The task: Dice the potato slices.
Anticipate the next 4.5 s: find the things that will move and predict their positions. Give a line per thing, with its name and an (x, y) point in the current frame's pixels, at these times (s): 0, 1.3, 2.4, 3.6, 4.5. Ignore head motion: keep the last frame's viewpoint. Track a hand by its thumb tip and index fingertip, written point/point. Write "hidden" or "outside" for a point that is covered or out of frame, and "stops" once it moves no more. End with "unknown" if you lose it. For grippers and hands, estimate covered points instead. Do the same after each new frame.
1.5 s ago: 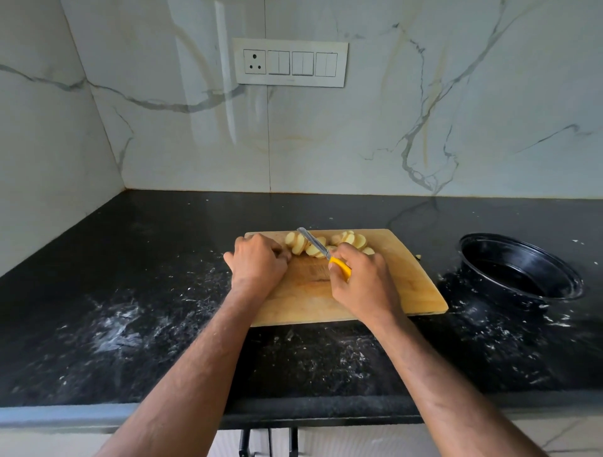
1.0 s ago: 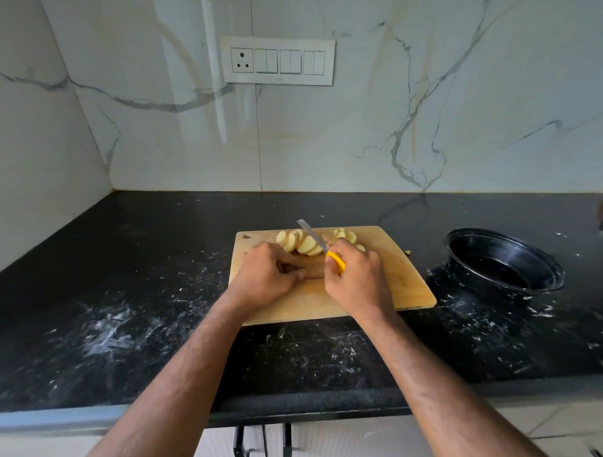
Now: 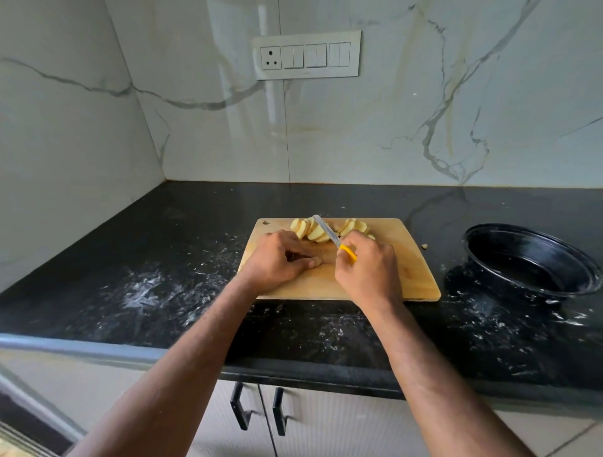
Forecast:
yellow-handled knife: (338, 242) (339, 266) (343, 275) (349, 267) (340, 268)
small potato end slice: (303, 256) (316, 258) (324, 259) (322, 255) (317, 253)
left hand: (317, 262)/(319, 253) (326, 260)/(326, 255) (325, 258)/(337, 254) (325, 259)/(329, 248) (323, 262)/(322, 240)
right hand: (343, 251)/(341, 246) (342, 271)/(339, 262) (346, 287)/(342, 273) (350, 276)/(348, 269) (338, 277)/(338, 267)

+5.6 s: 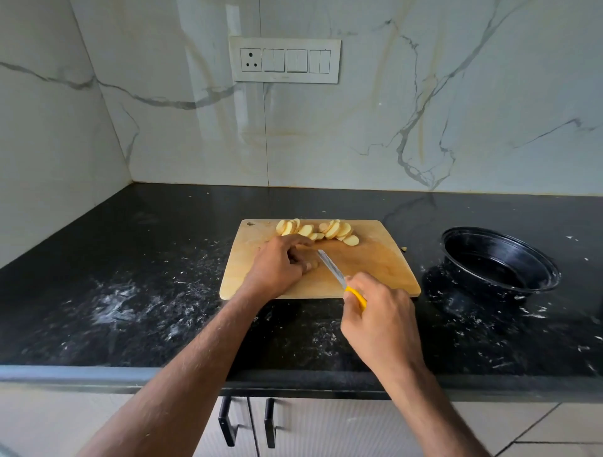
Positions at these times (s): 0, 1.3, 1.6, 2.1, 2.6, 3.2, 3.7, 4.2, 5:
yellow-handled knife: (344, 282) (345, 288) (326, 273) (320, 277) (324, 284) (357, 272) (357, 275) (349, 280) (340, 277)
left hand: (311, 265)/(314, 243) (310, 265)/(319, 255) (303, 268)/(301, 247) (300, 264)/(314, 253) (305, 264)/(319, 260) (318, 268)/(325, 257) (313, 255)/(316, 253) (312, 256)/(309, 256) (315, 261)/(311, 261)
right hand: (347, 292)/(344, 287) (348, 300)/(346, 295) (326, 282)/(325, 276) (324, 287)/(320, 275) (325, 297)/(324, 280) (360, 283)/(358, 280) (357, 287)/(357, 282) (352, 293)/(348, 284) (342, 293)/(337, 282)

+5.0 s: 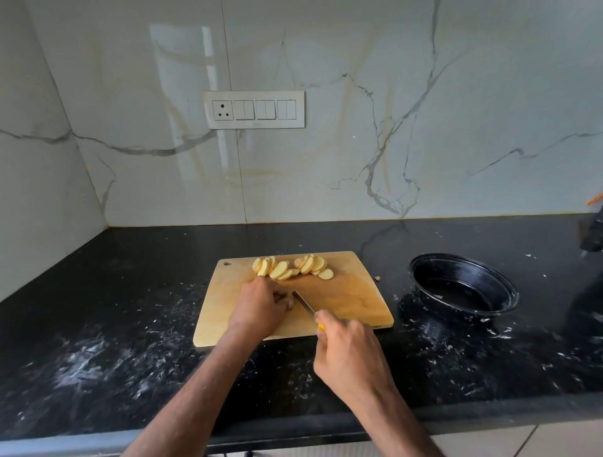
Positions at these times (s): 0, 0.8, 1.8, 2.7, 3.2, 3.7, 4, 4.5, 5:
yellow-handled knife: (313, 314) (306, 309) (307, 307) (298, 308) (313, 319) (288, 314) (301, 311) (331, 306) (327, 307)
small potato end slice: (287, 300) (289, 298) (285, 299) (286, 300) (287, 299) (302, 297) (312, 296) (332, 293) (330, 294)
left hand: (291, 298)/(287, 298) (291, 299)/(290, 293) (288, 297)/(286, 288) (287, 297)/(286, 296) (288, 294)/(287, 289) (262, 282)/(269, 281) (283, 284)/(284, 278) (285, 293)/(289, 286) (290, 282)/(287, 284)
right hand: (316, 330)/(310, 319) (307, 319)/(303, 307) (304, 315)/(303, 303) (297, 324)/(295, 302) (315, 328)/(313, 321) (289, 330)/(285, 317) (300, 328)/(299, 307) (327, 319)/(327, 297) (327, 320)/(327, 303)

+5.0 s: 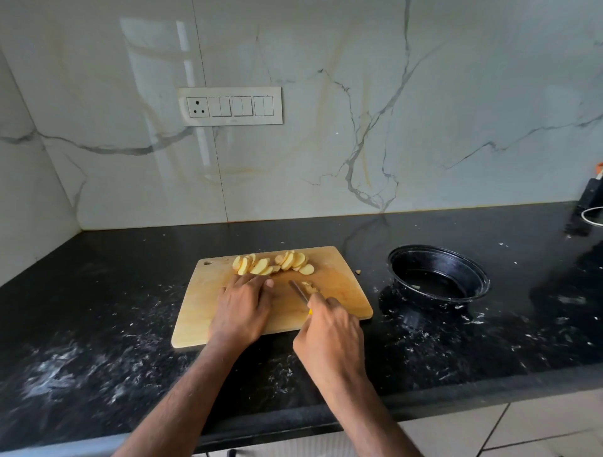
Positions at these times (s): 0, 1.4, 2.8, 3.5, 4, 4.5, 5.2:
yellow-handled knife: (306, 302) (312, 292) (301, 298) (289, 305) (288, 308) (288, 307) (304, 323)
small potato end slice: (309, 288) (328, 286) stops
round potato slice: (237, 263) (229, 270) (276, 304) (274, 301) stops
left hand: (269, 279)/(268, 281) (234, 277)/(230, 263) (271, 292)/(269, 293) (279, 303)/(276, 289) (280, 303)/(287, 280) (279, 302)/(288, 282) (279, 299)/(287, 286)
right hand: (307, 315)/(306, 297) (315, 312)/(313, 297) (307, 313)/(305, 306) (292, 315)/(291, 307) (289, 320)/(286, 303) (288, 319)/(287, 304) (310, 336)/(305, 330)

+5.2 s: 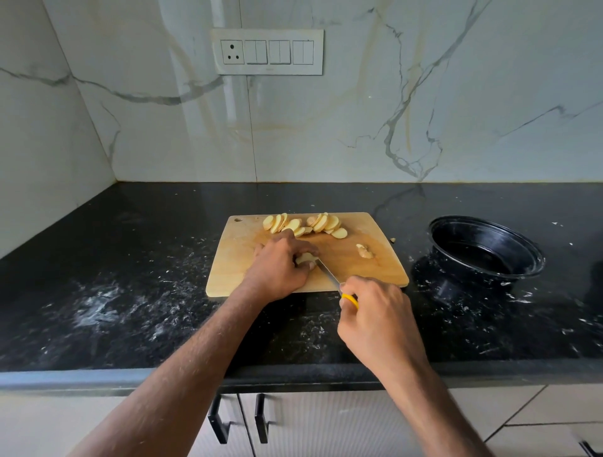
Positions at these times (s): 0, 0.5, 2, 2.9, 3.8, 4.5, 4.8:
yellow-handled knife: (338, 285) (324, 265) (319, 267) (329, 287) (313, 268) (344, 277) (352, 267)
left hand: (311, 260)/(320, 247) (309, 263)/(303, 230) (302, 262)/(302, 238) (305, 261)/(311, 247) (300, 263)/(298, 236) (303, 263)/(303, 245) (300, 262)/(318, 246)
right hand: (344, 298)/(340, 291) (328, 277)/(326, 269) (323, 278)/(320, 270) (335, 301)/(330, 294) (317, 279)/(314, 272) (352, 286)/(350, 287) (354, 275)/(353, 276)

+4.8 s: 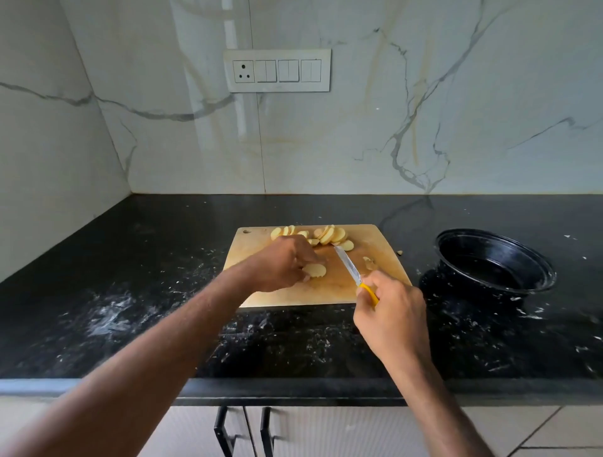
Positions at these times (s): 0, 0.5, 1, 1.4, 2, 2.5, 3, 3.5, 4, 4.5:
yellow-handled knife: (358, 280) (354, 284) (347, 282) (339, 278) (337, 277) (329, 273) (328, 276) (340, 283) (321, 275) (323, 279)
left hand: (306, 274)/(325, 258) (322, 268)/(328, 257) (312, 281)/(310, 267) (320, 275)/(313, 273) (323, 278)/(307, 277) (323, 278)/(315, 266) (321, 277)/(315, 267) (320, 277)/(310, 265) (316, 275)/(309, 265) (312, 275)/(309, 266)
right hand: (361, 288)/(359, 289) (355, 296)/(356, 292) (349, 299)/(347, 288) (339, 300)/(337, 291) (340, 300)/(337, 289) (330, 290)/(328, 278) (336, 302)/(329, 292) (344, 302)/(342, 294) (322, 291)/(322, 279) (326, 300)/(324, 289)

